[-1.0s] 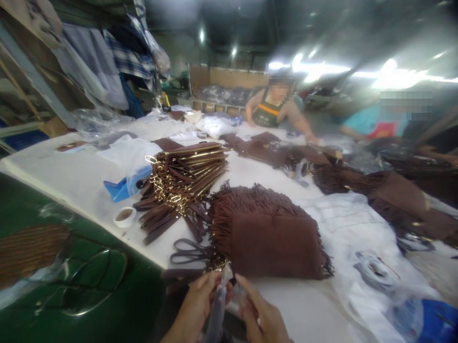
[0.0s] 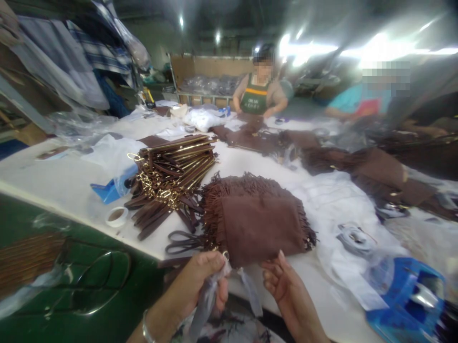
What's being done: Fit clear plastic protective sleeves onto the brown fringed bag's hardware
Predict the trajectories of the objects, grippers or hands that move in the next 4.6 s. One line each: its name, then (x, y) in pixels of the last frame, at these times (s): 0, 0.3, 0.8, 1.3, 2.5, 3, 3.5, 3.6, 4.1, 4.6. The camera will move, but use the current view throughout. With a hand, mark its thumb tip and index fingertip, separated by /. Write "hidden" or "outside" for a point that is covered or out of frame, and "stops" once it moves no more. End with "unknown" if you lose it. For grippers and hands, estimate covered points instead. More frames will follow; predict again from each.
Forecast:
brown fringed bag: (258, 227) (260, 230) (261, 231) outside hidden hidden hidden hidden hidden hidden
clear plastic sleeve: hidden hidden hidden hidden hidden hidden (342, 306) (343, 312) (308, 311) (265, 306)
left hand: (223, 253)/(226, 272) (209, 249)/(225, 271) unknown
right hand: (276, 255)/(270, 259) (266, 257)/(265, 260) (337, 247)/(327, 240) (410, 184)/(415, 182) (303, 229)/(298, 230) (345, 314)/(343, 296) (333, 336)/(339, 313) outside/(334, 321) (321, 309)/(323, 326) (281, 299)/(280, 311)

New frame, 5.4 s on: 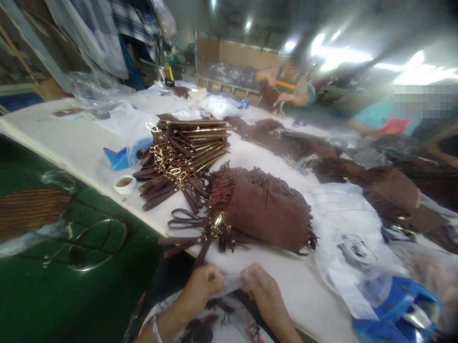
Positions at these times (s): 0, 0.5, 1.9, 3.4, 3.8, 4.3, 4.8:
clear plastic sleeve: (232, 283) (218, 275) (214, 281) (228, 279) (227, 281) (217, 274) (202, 274)
left hand: (229, 281)/(219, 287) (214, 280)/(205, 283) (211, 266)/(208, 274) (224, 278)/(219, 287) (226, 276)/(224, 279) (217, 270)/(212, 280) (203, 265)/(200, 275)
right hand: (247, 274)/(245, 284) (228, 274)/(228, 263) (217, 284)/(221, 275) unknown

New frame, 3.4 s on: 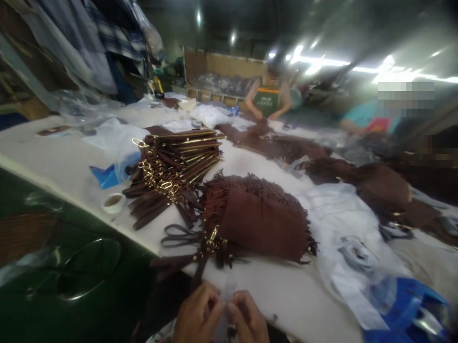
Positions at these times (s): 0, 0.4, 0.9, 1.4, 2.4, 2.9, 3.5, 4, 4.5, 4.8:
clear plastic sleeve: (226, 303) (225, 304) (215, 297) (198, 300) (198, 295) (208, 293) (216, 286) (219, 279) (226, 271) (224, 271)
left hand: (221, 303)/(217, 313) (223, 300)/(222, 302) (213, 294)/(210, 305) (198, 289)/(196, 301) (196, 291)/(195, 302) (212, 282)/(207, 291) (219, 270)/(221, 279) (219, 261)/(222, 266) (219, 255)/(220, 256) (223, 248)/(222, 254)

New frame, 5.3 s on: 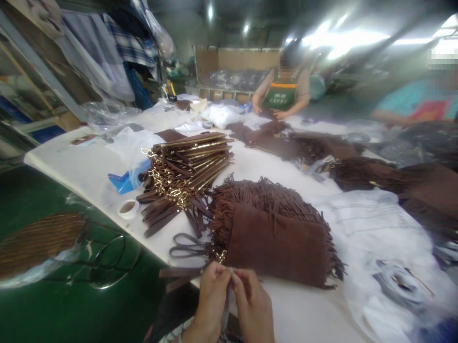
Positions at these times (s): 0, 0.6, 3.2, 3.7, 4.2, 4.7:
left hand: (232, 267)/(228, 274) (236, 275)/(236, 278) (237, 272)/(237, 276) (236, 274)/(233, 280) (234, 279)/(232, 285) (234, 276)/(232, 285)

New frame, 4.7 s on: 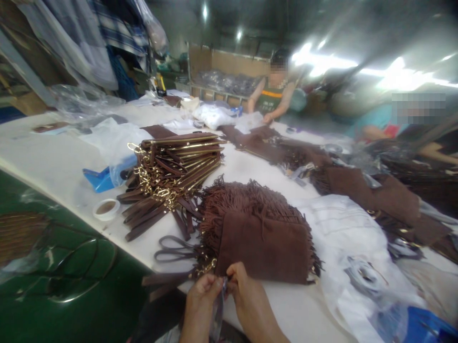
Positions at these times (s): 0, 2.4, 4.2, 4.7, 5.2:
brown fringed bag: (261, 244) (272, 253) (264, 245) stops
clear plastic sleeve: (220, 303) (232, 308) hidden (229, 281) (229, 281)
clear plastic sleeve: hidden hidden hidden (364, 316) (356, 332)
left hand: (224, 278)/(222, 288) (234, 289)/(234, 291) unknown
right hand: (237, 288)/(229, 277) (233, 296)/(235, 304) (342, 309)/(335, 314) outside/(374, 327) (374, 338)/outside

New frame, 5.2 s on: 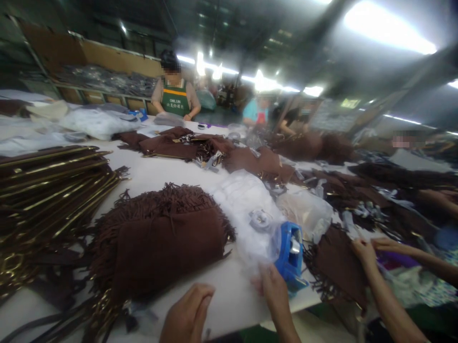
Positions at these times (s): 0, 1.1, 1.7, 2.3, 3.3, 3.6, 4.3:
brown fringed bag: (165, 248) (165, 248) (165, 248) (165, 248) (159, 256) (158, 258) (153, 258)
clear plastic sleeve: (254, 267) (248, 265) (163, 332) outside outside outside outside
left hand: (210, 300)/(217, 295) (248, 275)/(254, 264) outside outside outside outside outside

